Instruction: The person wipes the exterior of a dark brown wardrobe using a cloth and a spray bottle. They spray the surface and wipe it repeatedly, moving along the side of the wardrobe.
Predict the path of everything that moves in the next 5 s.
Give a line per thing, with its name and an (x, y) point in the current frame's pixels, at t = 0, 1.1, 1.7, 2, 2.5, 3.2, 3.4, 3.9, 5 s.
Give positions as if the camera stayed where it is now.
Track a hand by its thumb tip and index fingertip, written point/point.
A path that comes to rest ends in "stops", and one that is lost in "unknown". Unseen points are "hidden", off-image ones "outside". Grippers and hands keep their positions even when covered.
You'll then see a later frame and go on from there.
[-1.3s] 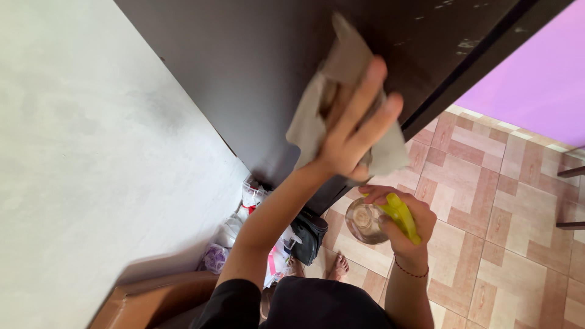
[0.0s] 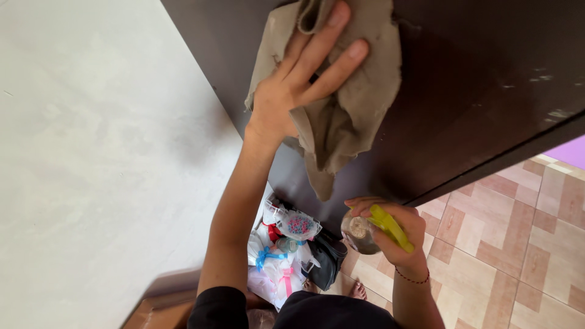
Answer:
gray-brown cleaning cloth: (331, 82) (298, 160) (382, 116) (417, 151) (367, 178) (405, 132) (439, 104) (387, 180) (366, 148)
clear spray bottle with yellow trigger: (371, 230) (363, 217) (437, 221) (458, 222) (466, 224) (464, 223) (468, 223) (477, 228) (463, 233)
left hand: (345, 99)/(356, 49) (319, 164)/(310, 150) (443, 99)/(432, 64) (443, 155)/(438, 131) (380, 166)/(361, 152) (459, 107)/(438, 80) (507, 86)/(502, 51) (401, 166)/(389, 157) (381, 164)/(372, 124)
right hand: (377, 226)/(368, 212) (369, 215)/(363, 197) (446, 219)/(446, 197) (467, 217)/(472, 198) (471, 221)/(471, 202) (472, 218)/(470, 197) (475, 220)/(474, 199) (484, 224)/(482, 203) (467, 228)/(464, 209)

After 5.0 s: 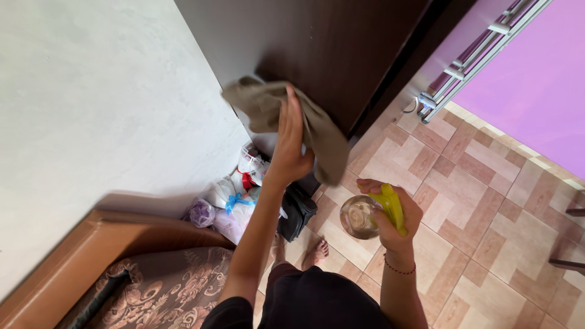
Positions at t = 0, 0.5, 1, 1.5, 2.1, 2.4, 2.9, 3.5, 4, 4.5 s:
gray-brown cleaning cloth: (291, 121) (314, 153) (310, 101) (269, 121) (277, 170) (256, 134) (307, 104) (291, 166) (334, 187) (433, 245)
clear spray bottle with yellow trigger: (370, 215) (364, 215) (356, 210) (337, 203) (328, 206) (320, 204) (323, 200) (333, 213) (372, 249) (454, 305)
left hand: (307, 140)/(294, 96) (326, 159)/(300, 129) (351, 136)/(329, 98) (284, 118)/(278, 103) (272, 144)/(272, 141) (255, 106)/(247, 99) (350, 133)/(345, 95) (298, 178)/(281, 151) (331, 185)/(334, 172) (420, 240)/(455, 235)
right hand: (377, 211)/(373, 191) (370, 212)/(364, 193) (363, 207)/(360, 187) (345, 201)/(339, 180) (334, 205)/(333, 186) (327, 203)/(323, 183) (332, 199)/(332, 180) (341, 214)/(338, 192) (377, 247)/(372, 221) (452, 302)/(451, 273)

